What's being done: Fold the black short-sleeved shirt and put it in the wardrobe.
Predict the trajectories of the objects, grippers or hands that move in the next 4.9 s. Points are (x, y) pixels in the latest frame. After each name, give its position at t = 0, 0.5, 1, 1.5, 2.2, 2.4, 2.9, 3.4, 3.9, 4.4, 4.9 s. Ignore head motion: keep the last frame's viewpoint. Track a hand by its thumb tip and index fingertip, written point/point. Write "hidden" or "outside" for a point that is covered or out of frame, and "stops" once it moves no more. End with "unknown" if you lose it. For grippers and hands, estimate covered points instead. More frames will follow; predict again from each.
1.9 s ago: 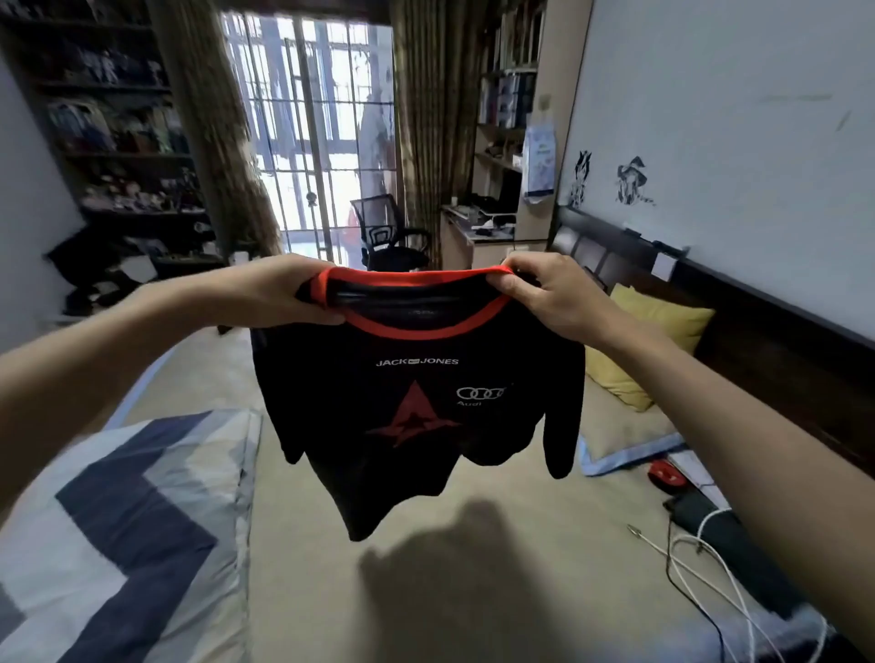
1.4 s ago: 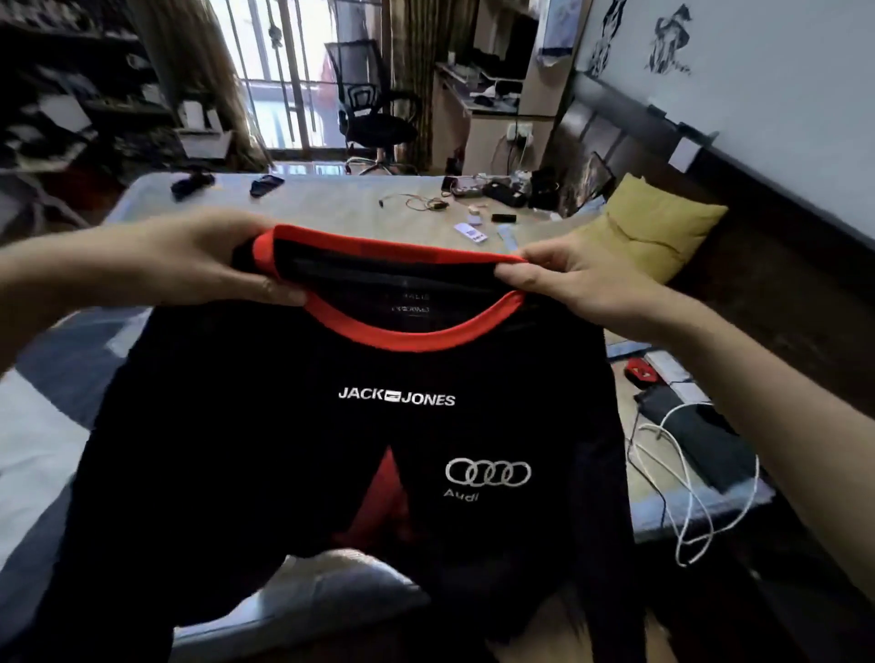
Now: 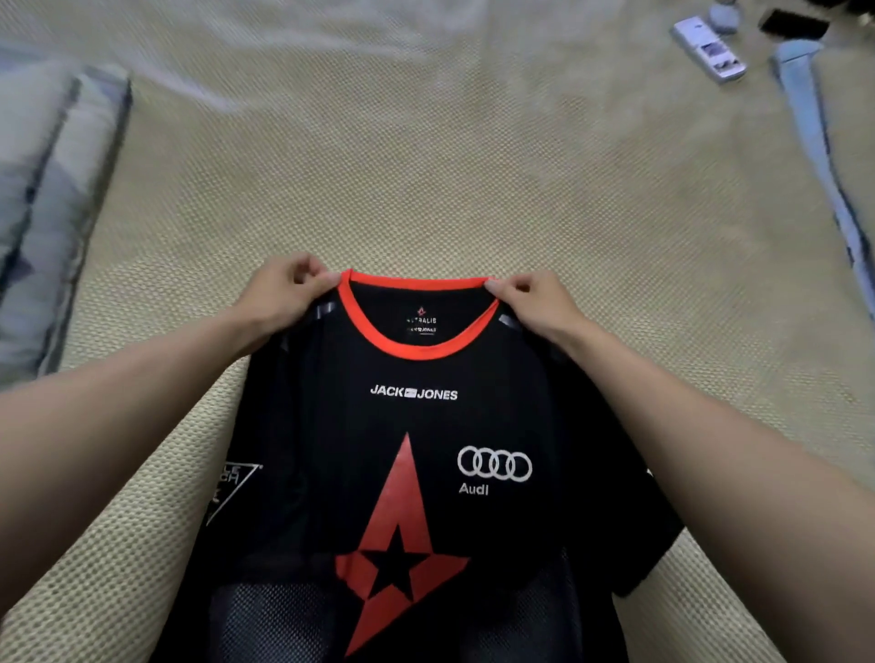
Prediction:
black short-sleeved shirt with red collar: (403, 547) (397, 545) (423, 566) (408, 564) (408, 618) outside (399, 661) (384, 645) (376, 607) (377, 575) (349, 591)
left hand: (339, 272)/(328, 288) (341, 274)/(326, 271) (530, 427)/(525, 371) (545, 425)/(533, 367) (551, 475)/(527, 406) (469, 573)/(444, 491) (231, 585)/(184, 505) (33, 398)/(68, 395) (173, 386)/(149, 364) (82, 429)/(62, 430) (8, 467)/outside
right hand: (491, 278)/(500, 312) (500, 287)/(529, 324) (642, 451)/(644, 445) (696, 421)/(691, 432) (677, 547)/(671, 559) outside outside (430, 555)/(484, 551) (299, 403)/(291, 379) (249, 300)/(265, 313) (255, 284)/(261, 304)

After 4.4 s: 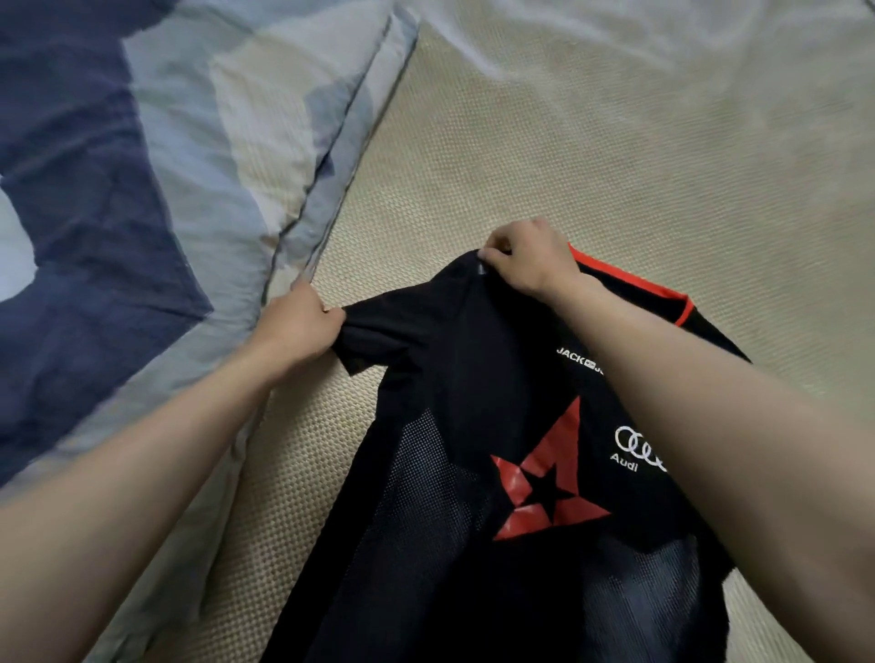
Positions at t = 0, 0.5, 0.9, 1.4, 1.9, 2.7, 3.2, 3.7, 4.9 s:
black short-sleeved shirt with red collar: (526, 513) (522, 515) (521, 522) (516, 522) (521, 518) (518, 519) (516, 514) (516, 529) outside
left hand: (329, 310)/(308, 305) (315, 322)/(304, 307) (331, 356)/(322, 359) (299, 317)/(311, 292) (329, 295)/(322, 312) (350, 291)/(333, 262) (312, 258)/(307, 235) (401, 312)/(392, 270) (743, 534)/(778, 522)
right hand: (482, 251)/(487, 266) (490, 239)/(483, 257) (419, 268)/(449, 279) (398, 264)/(391, 250) (385, 273)/(407, 277) (489, 262)/(498, 268) (483, 235)/(488, 252) (486, 320)/(485, 293) (756, 480)/(709, 466)

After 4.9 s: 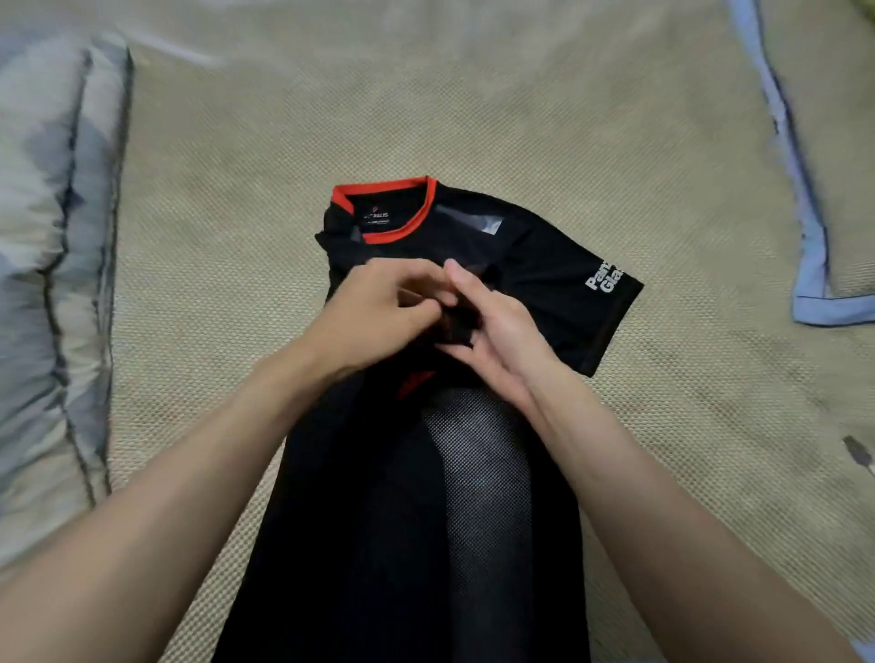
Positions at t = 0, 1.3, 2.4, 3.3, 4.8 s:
black short-sleeved shirt with red collar: (417, 444) (426, 420) (468, 406) (467, 389) (471, 501)
left hand: (432, 313)/(465, 294) (338, 237)/(349, 226) (416, 227)/(410, 225) (432, 169)/(437, 177) outside/(424, 634)
right hand: (444, 272)/(430, 283) (488, 284)/(482, 290) (597, 288)/(585, 286) (626, 272)/(614, 276) (528, 637)/(564, 619)

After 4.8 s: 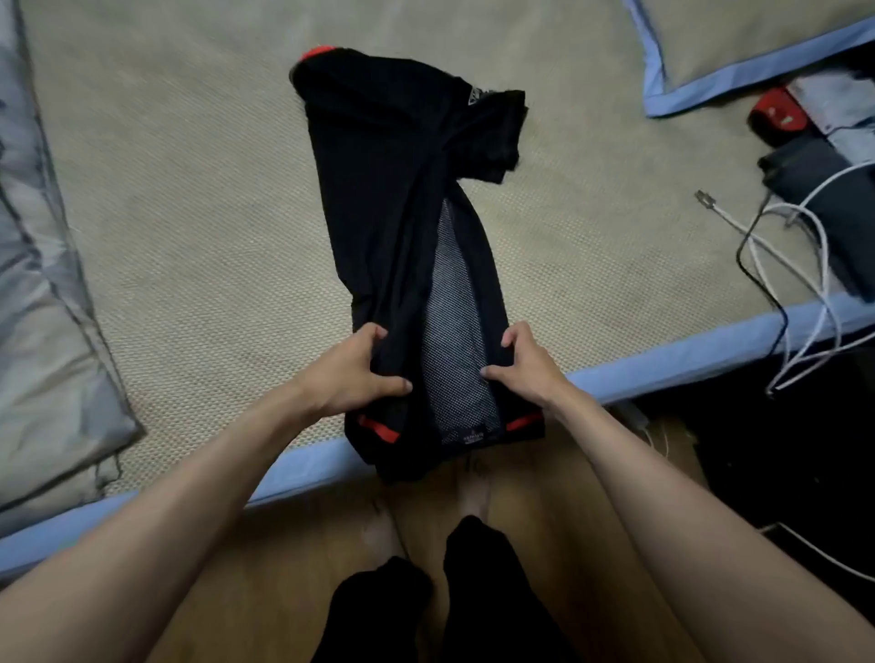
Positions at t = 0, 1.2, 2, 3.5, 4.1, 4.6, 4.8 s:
black short-sleeved shirt with red collar: (410, 253) (424, 261) (428, 253) (421, 224) (419, 214) (419, 212) (416, 192)
left hand: (409, 384)/(394, 349) (432, 460)/(405, 423) (453, 285)/(457, 279) (441, 114)/(427, 90) (439, 99)/(424, 68) (453, 121)/(437, 89) (372, 76)/(357, 53)
right hand: (483, 367)/(506, 346) (512, 410)/(541, 411) (525, 399)/(541, 388) (495, 89)/(493, 118) (505, 99)/(508, 103) (502, 75)/(501, 72) (410, 82)/(411, 75)

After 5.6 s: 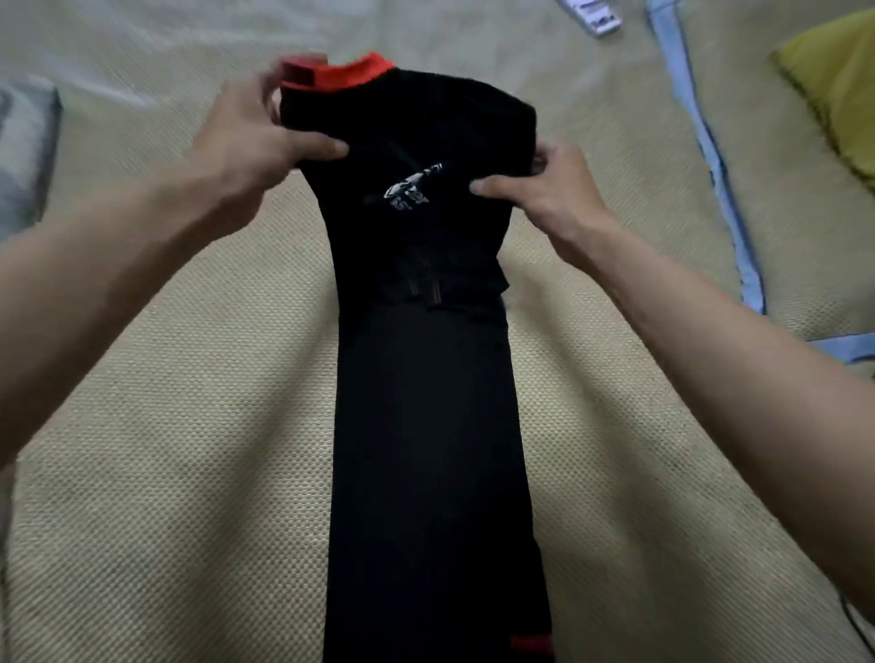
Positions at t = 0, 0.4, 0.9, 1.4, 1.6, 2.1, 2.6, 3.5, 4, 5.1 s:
black short-sleeved shirt with red collar: (424, 362) (430, 510) (432, 511) (436, 609) (432, 616) (434, 613) (509, 583) hidden hidden hidden
left hand: (345, 162)/(331, 78) (325, 639)/(365, 607) (402, 375)/(390, 356) outside outside (408, 573)/(379, 499) (434, 555)/(422, 520) unknown
right hand: (474, 198)/(485, 161) (534, 568)/(491, 546) (452, 392)/(468, 342) outside/(508, 645) outside (462, 558)/(490, 496) (597, 607)/(619, 559) unknown

